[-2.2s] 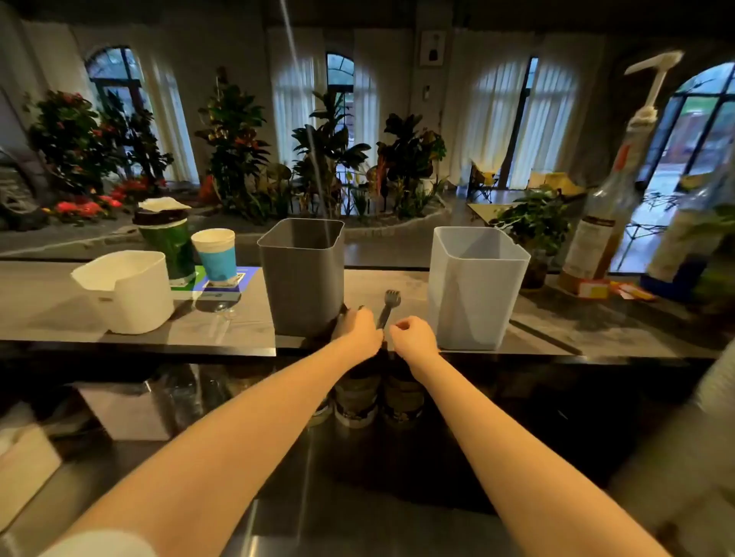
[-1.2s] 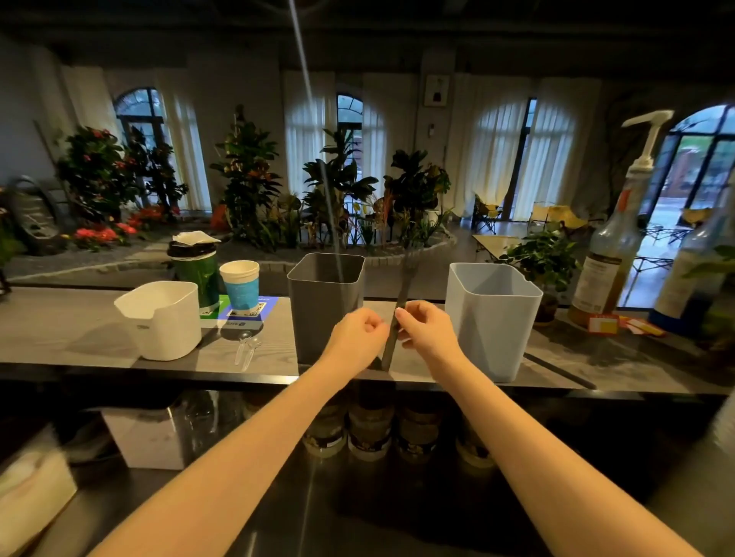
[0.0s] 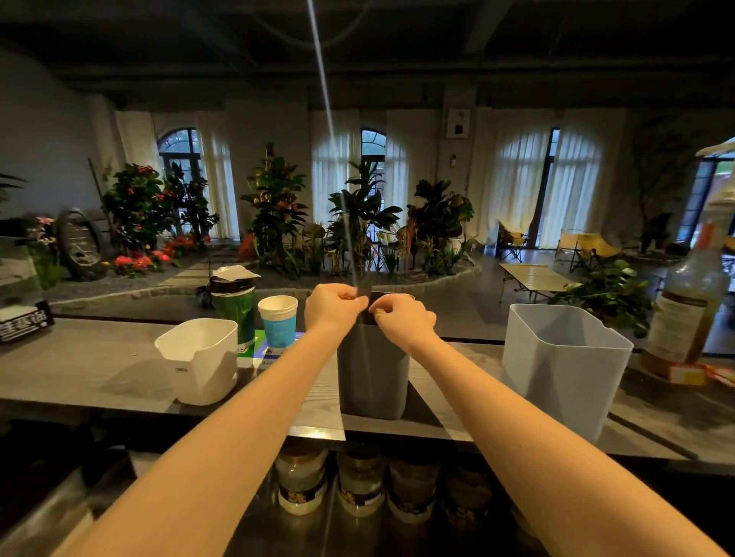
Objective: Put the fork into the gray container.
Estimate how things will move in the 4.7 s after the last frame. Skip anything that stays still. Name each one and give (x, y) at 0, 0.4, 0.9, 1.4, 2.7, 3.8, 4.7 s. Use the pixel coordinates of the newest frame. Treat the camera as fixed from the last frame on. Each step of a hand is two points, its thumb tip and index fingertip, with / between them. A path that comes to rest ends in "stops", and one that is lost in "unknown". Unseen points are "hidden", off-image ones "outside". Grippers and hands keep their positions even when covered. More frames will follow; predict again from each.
clear plastic spoon: (286, 396) (286, 396) (286, 396) hidden (310, 411) (207, 310) (206, 348)
left hand: (366, 294)/(362, 298) (350, 302)/(341, 294) (267, 367)/(273, 368) (280, 388)/(272, 380) (294, 410)/(293, 401) (204, 337)/(200, 332) (189, 335)/(188, 332)
right hand: (379, 307)/(367, 308) (388, 299)/(383, 301) (286, 371)/(286, 369) (278, 404)/(286, 404) (318, 409)/(311, 396) (200, 320)/(198, 322) (208, 332)/(210, 333)

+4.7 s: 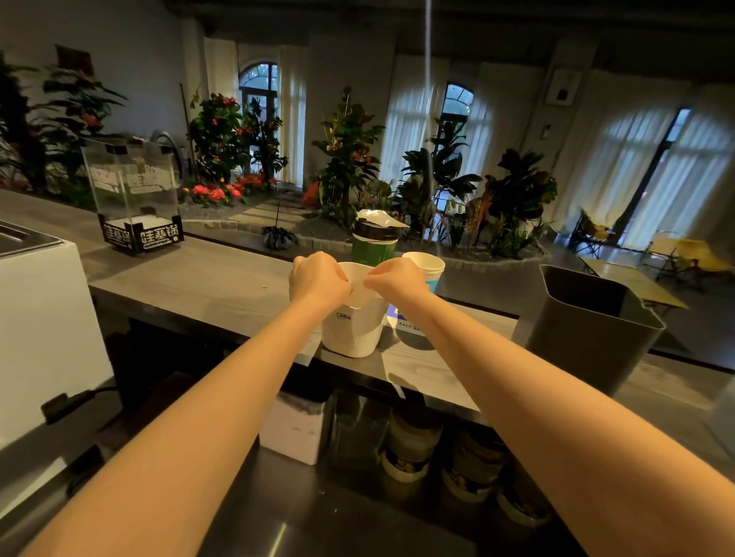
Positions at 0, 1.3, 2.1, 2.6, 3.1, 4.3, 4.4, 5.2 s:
left hand: (342, 279)/(338, 275) outside outside outside outside outside outside outside
right hand: (363, 280)/(361, 281) outside outside outside outside outside outside outside

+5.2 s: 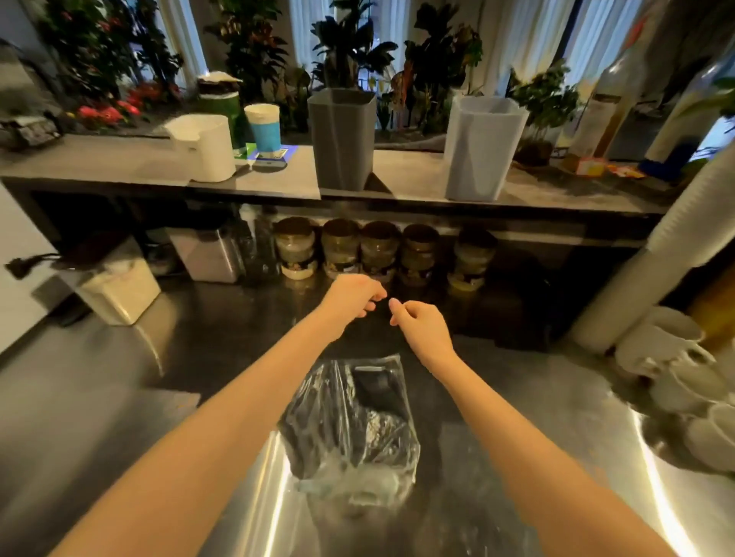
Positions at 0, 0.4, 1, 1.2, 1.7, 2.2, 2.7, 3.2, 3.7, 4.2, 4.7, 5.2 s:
clear plastic bag: (350, 427) (350, 427) (351, 418) (359, 420) (362, 413) (363, 417) (367, 414) (358, 422) (353, 424) (352, 432) (361, 432) (361, 432)
light blue bag clip: (345, 488) (345, 488) (343, 450) (361, 422) (358, 394) (369, 399) (377, 397) (373, 400) (389, 399) (388, 397) (423, 393) (390, 363)
bunch of black plastic cutlery: (362, 408) (362, 408) (362, 408) (351, 450) (350, 441) (353, 440) (356, 437) (346, 437) (341, 437) (347, 443) (363, 441) (363, 441)
left hand: (382, 293)/(382, 295) (382, 468)/(367, 466) (352, 418)/(351, 427) (349, 417)/(347, 407) (356, 385)/(350, 389) (349, 390)/(353, 388) (345, 387)/(355, 385) (347, 388)/(359, 397) (346, 376)/(356, 380) (345, 390)/(356, 396) (350, 386)/(358, 393) (340, 366)/(348, 367)
right hand: (390, 300)/(391, 327) (361, 474)/(362, 460) (363, 456)/(364, 447) (374, 423)/(379, 420) (369, 395)/(381, 390) (373, 384)/(379, 396) (408, 409)/(403, 405) (354, 402)/(351, 386) (362, 395)/(358, 378) (376, 389)/(373, 383) (459, 367)/(450, 357) (459, 382)/(466, 387)

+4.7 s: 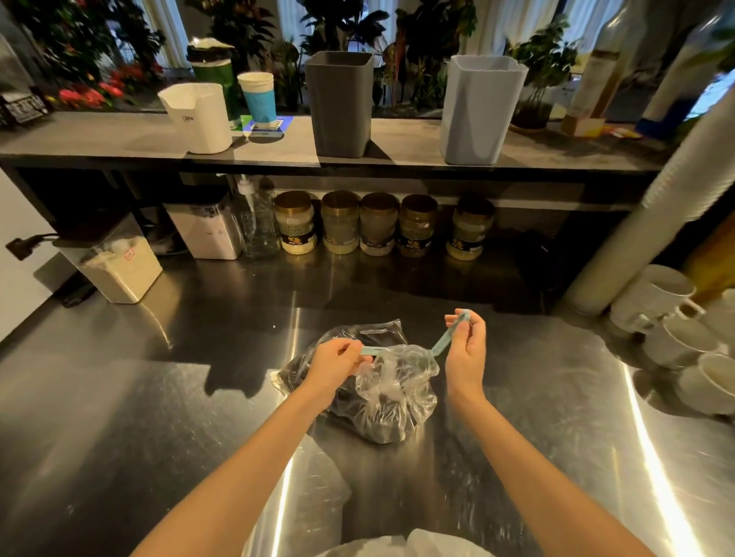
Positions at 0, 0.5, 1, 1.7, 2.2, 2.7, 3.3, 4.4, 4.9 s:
clear plastic bag: (365, 388) (365, 388) (365, 388) (365, 388) (365, 408) (362, 403) (370, 407) (379, 398) (377, 400)
light blue bag clip: (427, 348) (400, 320) (438, 332) (465, 385) (469, 392) (476, 405) stops
left hand: (357, 344)/(365, 351) (347, 326)/(355, 327) (392, 335)/(395, 337) (393, 344)/(397, 357) (397, 440)/(391, 405) (358, 385)/(356, 397) (372, 383)/(353, 367) (314, 379)/(322, 390) (318, 372)/(314, 405)
right hand: (462, 321)/(453, 312) (461, 339)/(468, 345) (452, 335)/(457, 333) (473, 392)/(482, 389) (397, 341)/(388, 356) (391, 434)/(397, 416) (426, 365)/(429, 372) (450, 375)/(452, 377) (422, 364)/(427, 346)

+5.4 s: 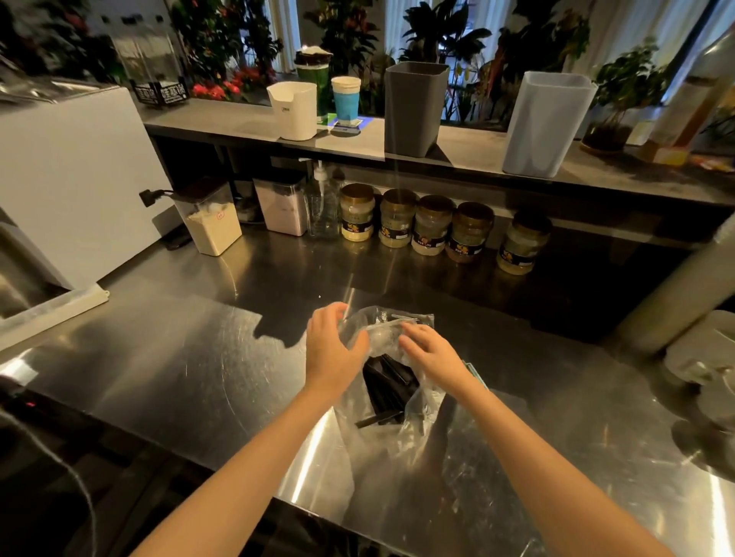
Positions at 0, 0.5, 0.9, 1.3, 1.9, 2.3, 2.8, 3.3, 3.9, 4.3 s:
bunch of black plastic cutlery: (389, 384) (388, 391) (385, 392) (391, 401) (396, 406) (378, 383) (378, 388) (369, 391) (366, 395) (374, 399)
left hand: (362, 327)/(352, 310) (381, 370)/(374, 381) (393, 374)/(375, 388) (401, 387)/(376, 398) (403, 388)/(398, 397) (379, 367)/(382, 370) (389, 379)/(390, 381) (386, 386)/(389, 388) (384, 391)/(385, 394) (393, 410)/(392, 416)
right hand: (399, 339)/(397, 324) (399, 323)/(397, 344) (396, 346)/(391, 346) (397, 389)/(400, 347) (406, 390)/(399, 360) (394, 371)/(401, 338) (396, 379)/(402, 350) (393, 380)/(394, 357) (389, 380)/(397, 364) (418, 356)/(412, 360)

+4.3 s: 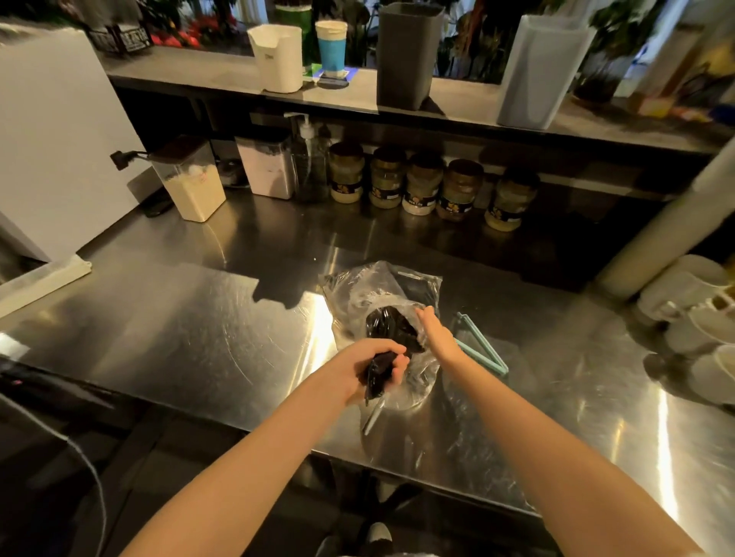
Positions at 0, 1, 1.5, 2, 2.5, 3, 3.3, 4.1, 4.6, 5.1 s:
bunch of black plastic cutlery: (387, 347) (373, 292) (392, 292) (420, 277) (428, 270) (436, 267) (436, 267) (434, 279) stops
left hand: (406, 355)/(406, 359) (390, 308)/(388, 316) (409, 313)/(409, 317) (429, 309)/(436, 311) (439, 284)/(444, 296) (405, 259)/(416, 268) (398, 255)/(402, 270) (409, 258)/(415, 272) (405, 253)/(407, 265) (399, 253)/(401, 258)
right hand: (422, 308)/(414, 313) (443, 280)/(420, 296) (438, 281)/(431, 291) (404, 276)/(395, 291) (416, 266)/(404, 270) (417, 265)/(407, 261) (412, 267)/(411, 265) (408, 275)/(413, 271) (412, 269)/(418, 270) (403, 272)/(409, 270)

